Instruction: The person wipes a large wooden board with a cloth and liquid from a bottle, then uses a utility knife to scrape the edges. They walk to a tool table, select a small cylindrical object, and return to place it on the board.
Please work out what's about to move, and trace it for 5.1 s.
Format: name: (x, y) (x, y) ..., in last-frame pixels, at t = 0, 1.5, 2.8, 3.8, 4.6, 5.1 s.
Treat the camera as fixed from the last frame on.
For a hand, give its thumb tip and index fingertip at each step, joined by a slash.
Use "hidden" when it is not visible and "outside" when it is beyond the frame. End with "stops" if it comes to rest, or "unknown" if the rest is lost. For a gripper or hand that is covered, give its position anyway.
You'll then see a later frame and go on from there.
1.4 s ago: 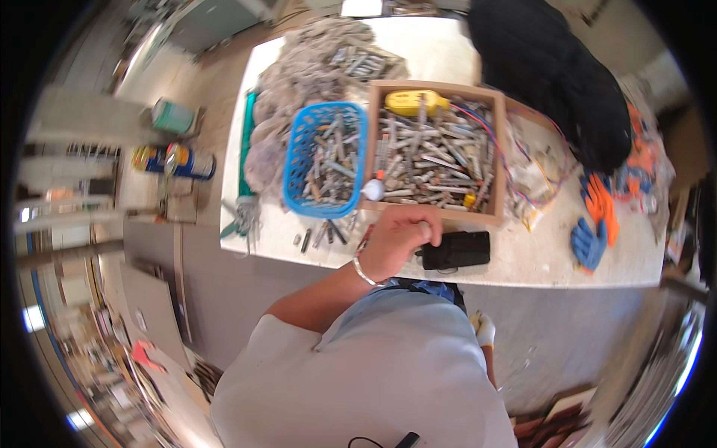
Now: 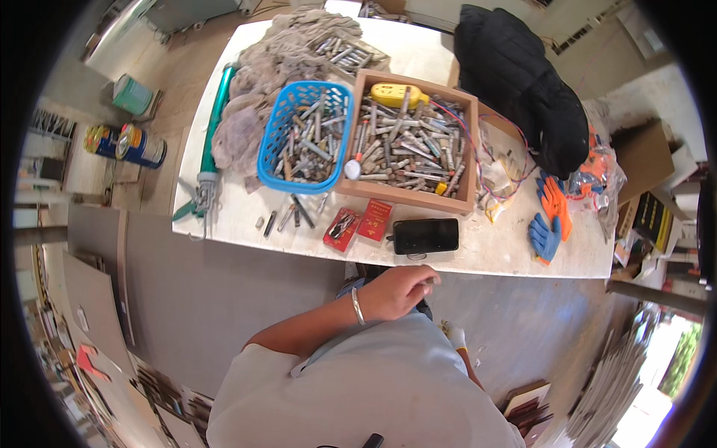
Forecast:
small grey-brown wax filler stick: (430, 280) hidden (419, 150) (450, 171) (430, 165) (424, 141)
left hand: (425, 285)/(437, 276) (413, 189)/(405, 180) (417, 132)/(417, 141) (447, 185)/(468, 178) (437, 170)/(431, 177) (426, 140)/(430, 155)
right hand: (445, 320)/(441, 321) (449, 309)/(445, 305) (441, 311)/(436, 306) (439, 308)/(434, 303) stops

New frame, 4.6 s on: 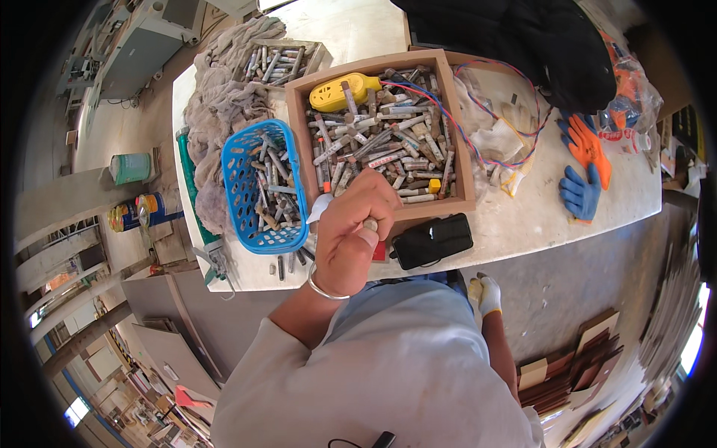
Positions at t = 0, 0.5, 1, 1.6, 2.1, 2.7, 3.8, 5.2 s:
small grey-brown wax filler stick: (371, 225) (348, 204) (339, 217) (257, 309) (233, 338) hidden hidden outside
long narrow wooden board with white label: hidden hidden hidden hidden (194, 335) (194, 335) (207, 341) outside
left hand: (376, 236)/(380, 233) (343, 212)/(366, 212) (353, 205)/(357, 201) (381, 184)/(387, 180) (230, 336)/(233, 331) (292, 335)/(293, 337) (289, 333)/(288, 337) (306, 447)/outside
right hand: (482, 279)/(478, 272) (484, 274)/(479, 267) (485, 253)/(486, 258) (492, 222)/(488, 227) (477, 239)/(478, 236) (287, 319)/(276, 320) (205, 324)/(194, 323) (307, 431)/(268, 435)

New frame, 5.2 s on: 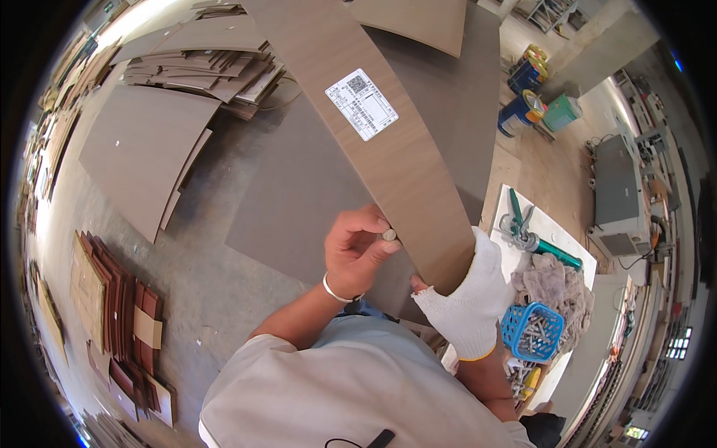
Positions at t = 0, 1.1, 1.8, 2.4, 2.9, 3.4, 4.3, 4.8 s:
small grey-brown wax filler stick: (389, 235) (391, 226) (361, 219) (314, 231) (379, 220) (442, 323) (499, 397) hidden
long narrow wooden board with white label: (392, 162) (397, 169) (371, 203) (357, 246) (381, 245) stops
left hand: (395, 244)/(382, 229) (400, 234)/(388, 218) (351, 205)/(368, 200) (315, 220)/(322, 218) (381, 212)/(380, 213) (433, 310)/(433, 311) (374, 337)/(376, 333) (417, 359)/(420, 357)
right hand: (426, 279)/(470, 228) (418, 269)/(453, 234) (383, 248)/(401, 242) (366, 269)/(382, 256) (378, 259)/(387, 246) (441, 339)/(441, 330) (498, 399)/(501, 390) (490, 399)/(486, 394)

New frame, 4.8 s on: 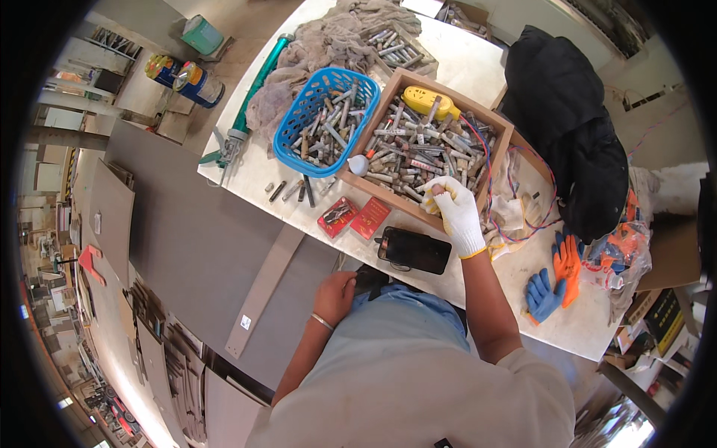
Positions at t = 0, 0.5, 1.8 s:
left hand: (352, 283)/(353, 277) (343, 238)/(347, 229) (367, 366)/(368, 365)
right hand: (433, 185)/(426, 188) (438, 186)/(430, 193) (422, 165)/(413, 164)

